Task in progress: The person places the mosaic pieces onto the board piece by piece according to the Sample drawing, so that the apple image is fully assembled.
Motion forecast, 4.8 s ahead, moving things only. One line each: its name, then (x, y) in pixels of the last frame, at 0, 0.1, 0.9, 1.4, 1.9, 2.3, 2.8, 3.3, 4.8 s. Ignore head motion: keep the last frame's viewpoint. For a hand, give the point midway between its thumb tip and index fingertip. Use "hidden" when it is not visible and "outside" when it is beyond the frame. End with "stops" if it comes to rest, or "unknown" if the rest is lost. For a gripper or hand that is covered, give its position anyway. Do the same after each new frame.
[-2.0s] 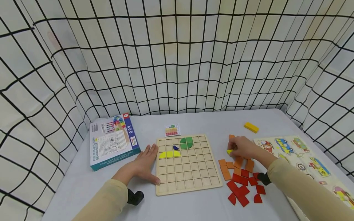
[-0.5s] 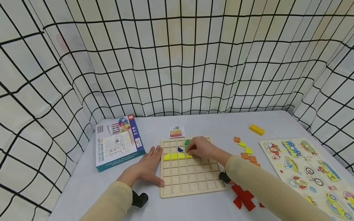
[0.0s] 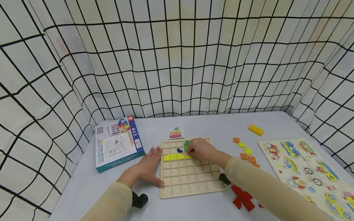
yellow square tile: (248, 151) (248, 151) (247, 150) (247, 150) (210, 150) (196, 154) stops
yellow quarter-circle tile: (242, 145) (242, 145) (242, 145) (242, 145) (242, 145) (242, 145) (242, 145) (242, 145) (224, 143)
right hand: (181, 154) (183, 153) (239, 151) (239, 149) (204, 147) (190, 152) (189, 153) (199, 144) (216, 141)

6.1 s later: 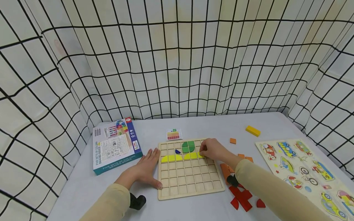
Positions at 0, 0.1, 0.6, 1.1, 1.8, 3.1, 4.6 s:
orange square tile: (233, 141) (233, 141) (233, 140) (233, 140) (233, 142) (203, 162) (202, 161)
right hand: (194, 153) (193, 153) (208, 142) (224, 140) (225, 142) (195, 159) (233, 156)

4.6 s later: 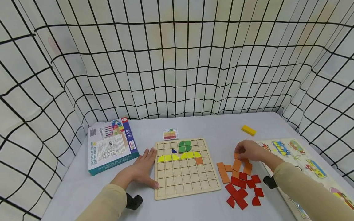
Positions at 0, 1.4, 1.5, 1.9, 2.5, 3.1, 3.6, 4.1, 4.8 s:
orange square tile: (237, 156) (201, 167) stops
orange square tile: (245, 160) (245, 160) (245, 160) (245, 160) (245, 160) (245, 160) (244, 159) (227, 151) (193, 160)
right hand: (229, 156) (194, 164) (194, 164) (193, 165) (198, 161) (232, 157) (235, 158) (219, 151) (186, 157)

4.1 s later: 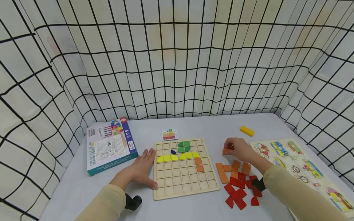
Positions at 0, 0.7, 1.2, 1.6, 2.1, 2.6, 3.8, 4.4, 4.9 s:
orange square tile: (226, 152) (193, 161) stops
orange square tile: (220, 166) (220, 166) (220, 166) (220, 166) (220, 166) (220, 166) (201, 165) (192, 169) (192, 169)
right hand: (218, 151) (185, 158) (183, 160) (184, 160) (201, 156) (212, 163) (196, 162) (186, 166) (186, 167)

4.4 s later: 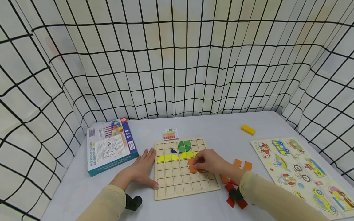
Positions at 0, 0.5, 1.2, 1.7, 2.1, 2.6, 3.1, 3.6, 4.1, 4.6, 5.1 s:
orange square tile: (248, 165) (248, 165) (248, 165) (248, 165) (249, 165) (238, 154) (198, 157) (184, 162) stops
right hand: (187, 166) (186, 167) (221, 157) (238, 163) (240, 165) (230, 155) (192, 153) (178, 160) (177, 161) (186, 158) (222, 159)

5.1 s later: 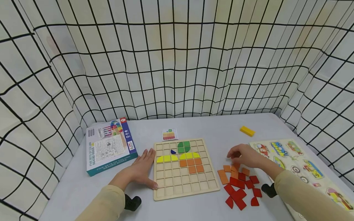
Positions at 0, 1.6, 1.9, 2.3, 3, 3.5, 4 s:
orange square tile: (236, 164) (186, 168) (185, 170) stops
right hand: (221, 160) (180, 165) (177, 167) (177, 169) (184, 167) (215, 162) (218, 168)

